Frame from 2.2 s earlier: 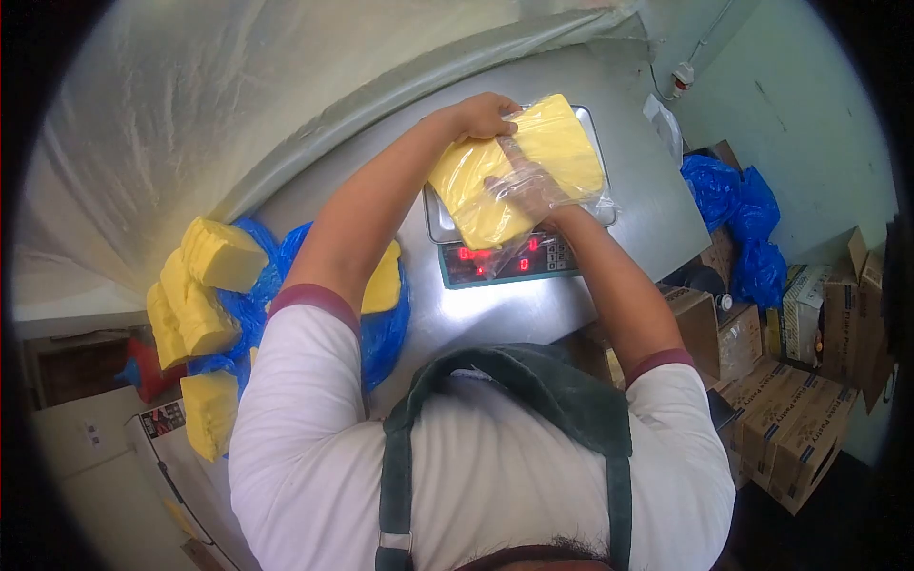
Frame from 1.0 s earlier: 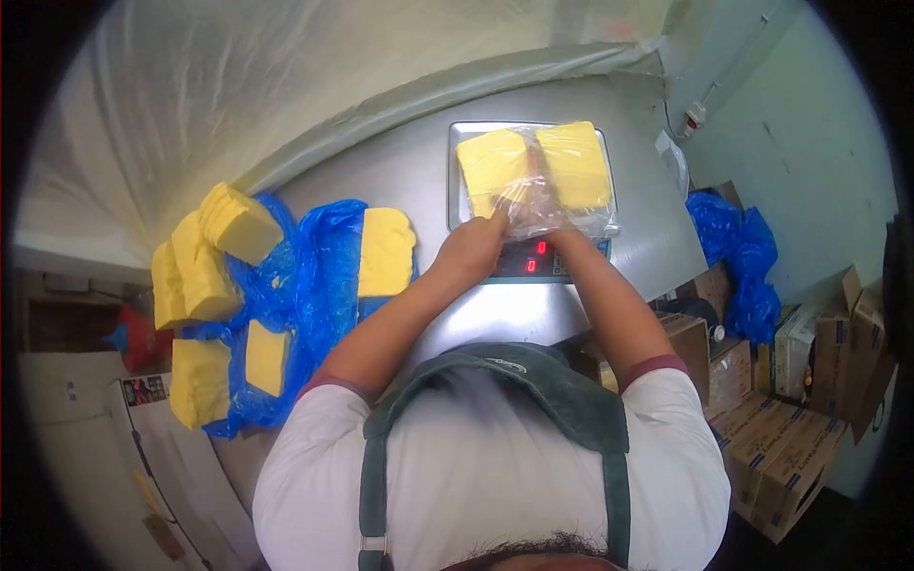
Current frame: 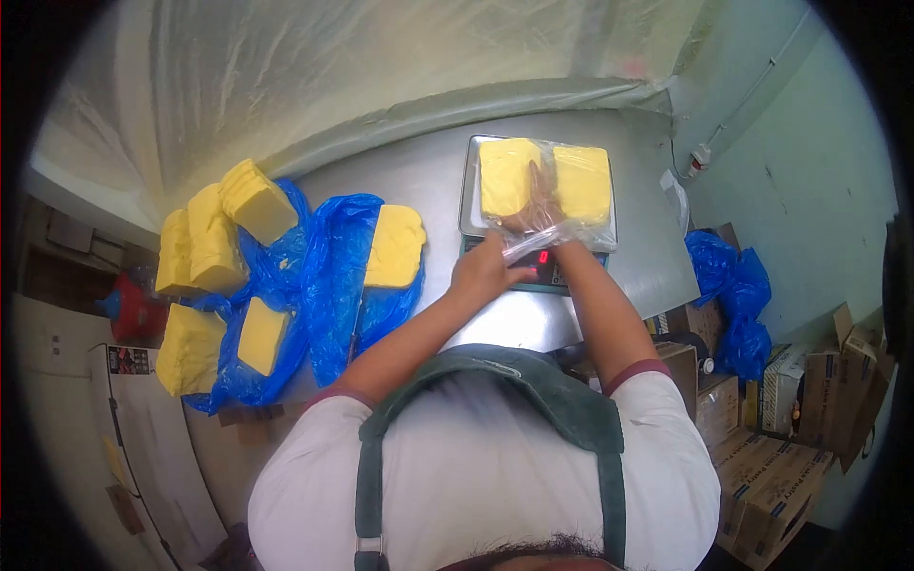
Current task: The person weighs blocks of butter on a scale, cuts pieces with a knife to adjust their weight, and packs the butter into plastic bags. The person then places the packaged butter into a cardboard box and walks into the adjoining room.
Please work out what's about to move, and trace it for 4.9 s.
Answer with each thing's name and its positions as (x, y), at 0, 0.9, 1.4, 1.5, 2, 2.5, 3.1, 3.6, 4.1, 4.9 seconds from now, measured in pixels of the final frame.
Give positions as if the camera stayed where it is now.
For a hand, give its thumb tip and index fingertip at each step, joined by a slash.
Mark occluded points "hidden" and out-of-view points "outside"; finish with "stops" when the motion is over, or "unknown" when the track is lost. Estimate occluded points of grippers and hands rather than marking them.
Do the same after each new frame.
clear plastic bag: (547, 197) (554, 213) (542, 212) (547, 215) (537, 207) stops
rounded butter block: (396, 247) (396, 247) (396, 247) (396, 247) (396, 247) (395, 254) (345, 301) (368, 280) stops
kitchen knife: (357, 321) (357, 321) (357, 321) (357, 321) (357, 321) (334, 324) (331, 337) (280, 348) (321, 321) (321, 319)
left hand: (533, 263)/(510, 257) (556, 180)/(549, 165) (552, 191)/(529, 183) (556, 191)/(536, 181) (333, 244)/(339, 244) (350, 356)/(341, 358) (349, 356)/(343, 360) (290, 395)/(291, 391) (343, 367)/(337, 359) (344, 359)/(338, 366)
right hand: (495, 217)/(508, 168) (497, 219)/(506, 180) (497, 242)/(519, 215) (516, 250)/(533, 223) (550, 292)/(545, 281) (365, 221)/(393, 195) (352, 298)/(335, 264) (364, 291)/(374, 266) (365, 292)/(378, 266) (376, 294)/(375, 263)

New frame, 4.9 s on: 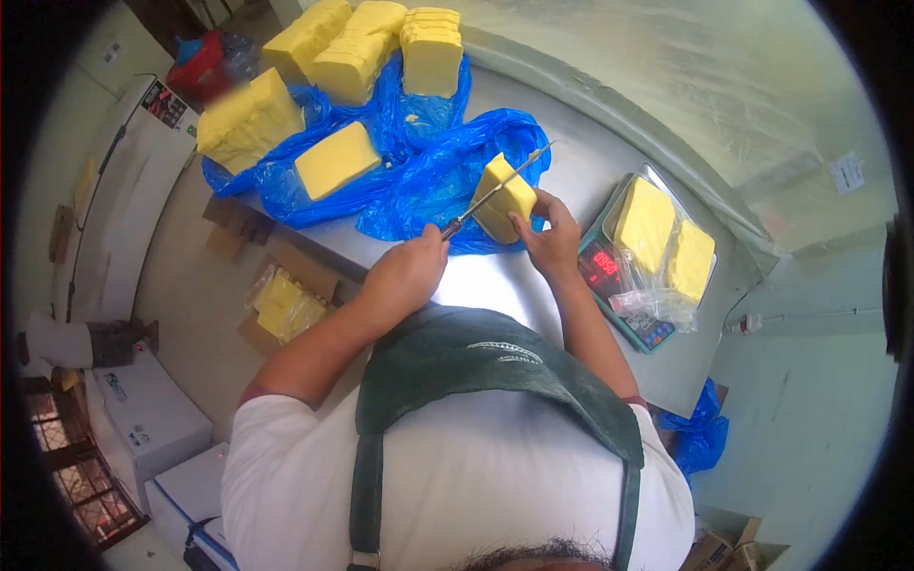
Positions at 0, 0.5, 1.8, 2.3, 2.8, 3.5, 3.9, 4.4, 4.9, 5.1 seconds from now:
rounded butter block: (504, 198) (500, 197) (500, 196) (524, 194) (548, 197) stops
kitchen knife: (493, 193) (486, 198) (463, 235) (456, 244) (450, 253) hidden hidden hidden hidden hidden
narrow strip of butter: hidden hidden hidden (494, 184) (469, 208) (746, 347) (687, 411) (670, 379) (687, 267) (686, 242)
left hand: (446, 243)/(428, 245) (446, 249)/(429, 251) (434, 264)/(423, 265) (439, 272)/(432, 266) (440, 264)/(435, 265) (463, 253)/(454, 222) (647, 330)/(652, 323) (668, 276)/(693, 268) (670, 313)/(706, 301) (668, 325)/(700, 326)
right hand: (512, 213)/(532, 189) (512, 210)/(532, 186) (511, 207)/(531, 183) (546, 178)/(556, 143) (460, 213)/(464, 184) (766, 357)/(766, 329) (689, 412)/(684, 402) (660, 404)/(679, 393) (667, 298)/(687, 284) (662, 261)/(685, 246)

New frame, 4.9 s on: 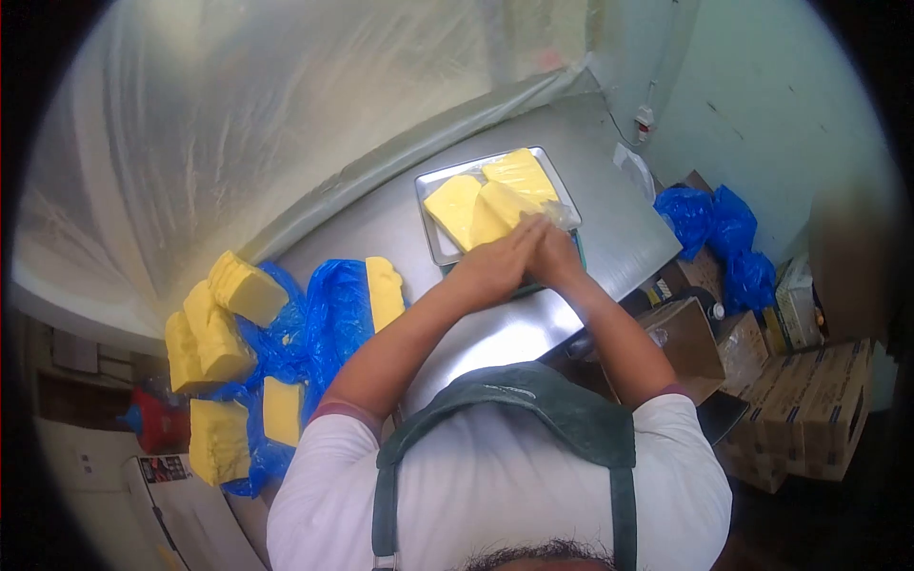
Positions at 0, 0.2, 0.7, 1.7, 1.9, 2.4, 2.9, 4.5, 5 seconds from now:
clear plastic bag: (500, 203) (500, 205) (509, 222) (499, 224) (496, 217) (494, 208) (493, 211) hidden hidden
narrow strip of butter: (507, 206) (493, 186) (491, 181) (492, 185) (488, 183) (480, 179) (484, 170) hidden hidden
left hand: (525, 259)/(536, 214) (532, 269)/(555, 234) (473, 145)/(472, 154) (487, 161)/(479, 158) (505, 169)/(488, 147) (531, 259)/(534, 253) (537, 290)/(534, 264) (619, 494)/(618, 490) (710, 511)/(710, 509)
right hand: (520, 244)/(522, 215) (496, 222)/(494, 191) (506, 215)/(499, 189) (478, 229)/(491, 189) (476, 231)/(491, 191) (469, 216)/(482, 182) (464, 219)/(477, 178) outside outside

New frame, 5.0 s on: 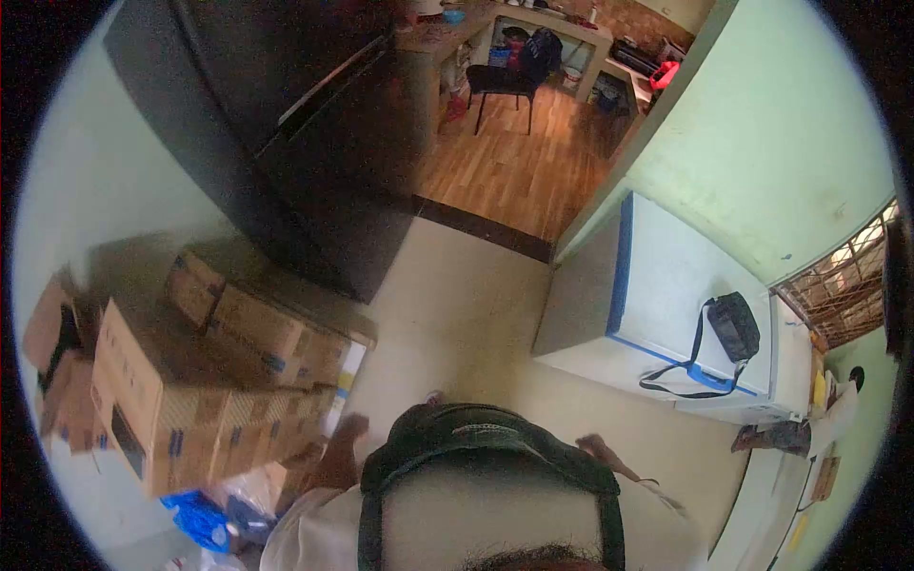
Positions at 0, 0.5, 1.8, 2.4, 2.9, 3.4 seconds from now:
left hand: (370, 414)/(368, 411) (391, 281)/(392, 285) (489, 116)/(486, 119) (534, 99)/(532, 102) (594, 74)/(597, 75) (612, 32)/(618, 27)
right hand: (581, 430)/(580, 435) (551, 355)/(552, 358) (576, 197)/(578, 201) (608, 147)/(611, 152) (591, 145)/(593, 151) (583, 141)/(585, 146)

